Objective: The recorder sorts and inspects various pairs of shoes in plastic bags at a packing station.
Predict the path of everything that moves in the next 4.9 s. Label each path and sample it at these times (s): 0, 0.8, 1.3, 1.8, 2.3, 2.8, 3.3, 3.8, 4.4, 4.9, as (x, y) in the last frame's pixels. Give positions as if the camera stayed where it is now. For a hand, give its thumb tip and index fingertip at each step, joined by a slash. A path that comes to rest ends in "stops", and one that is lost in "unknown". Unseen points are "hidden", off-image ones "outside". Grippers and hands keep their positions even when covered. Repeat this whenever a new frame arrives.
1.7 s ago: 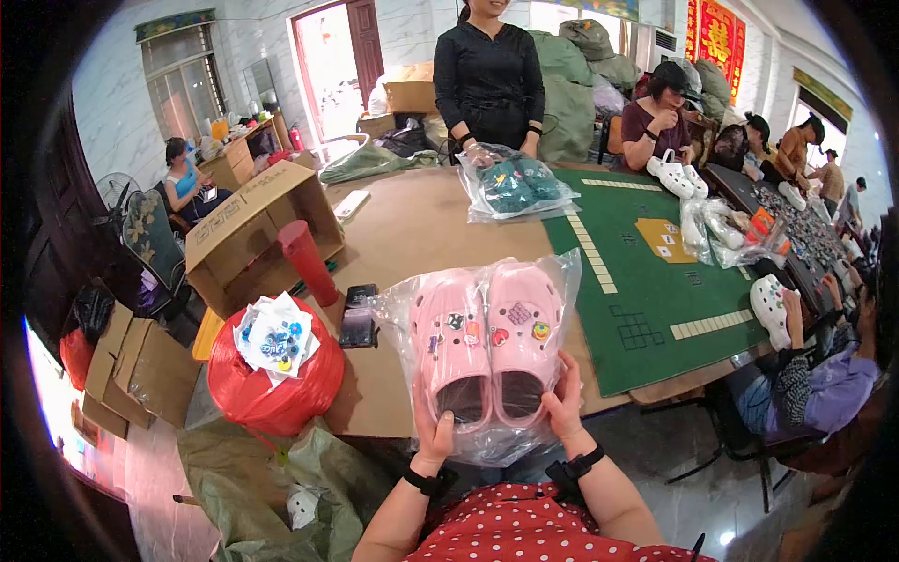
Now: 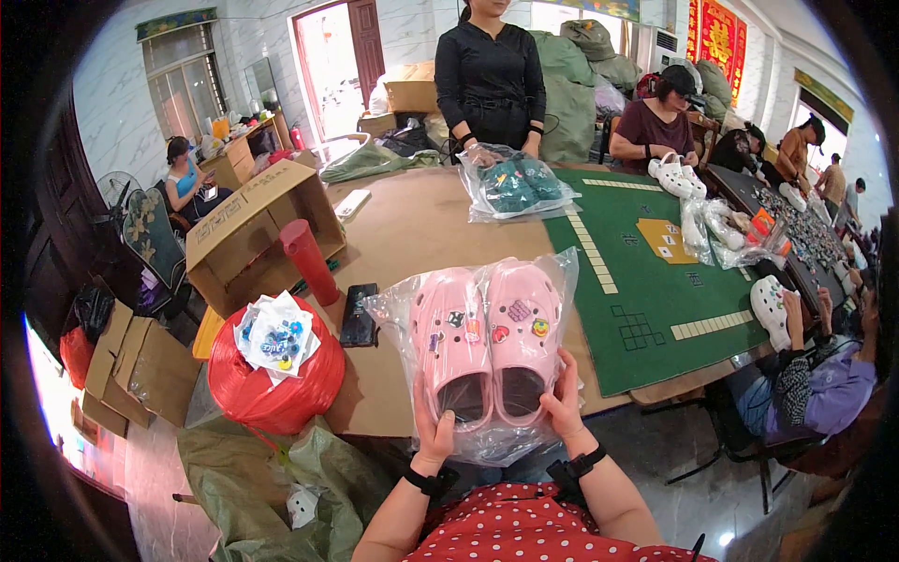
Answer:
right hand: (543, 397)/(559, 346) (545, 395)/(559, 346) (544, 395)/(559, 347) (544, 396)/(559, 347) (544, 394)/(559, 346) (543, 386)/(554, 346) (540, 388)/(553, 347) (543, 388)/(554, 347) (554, 382)/(556, 347) (557, 381)/(557, 346)

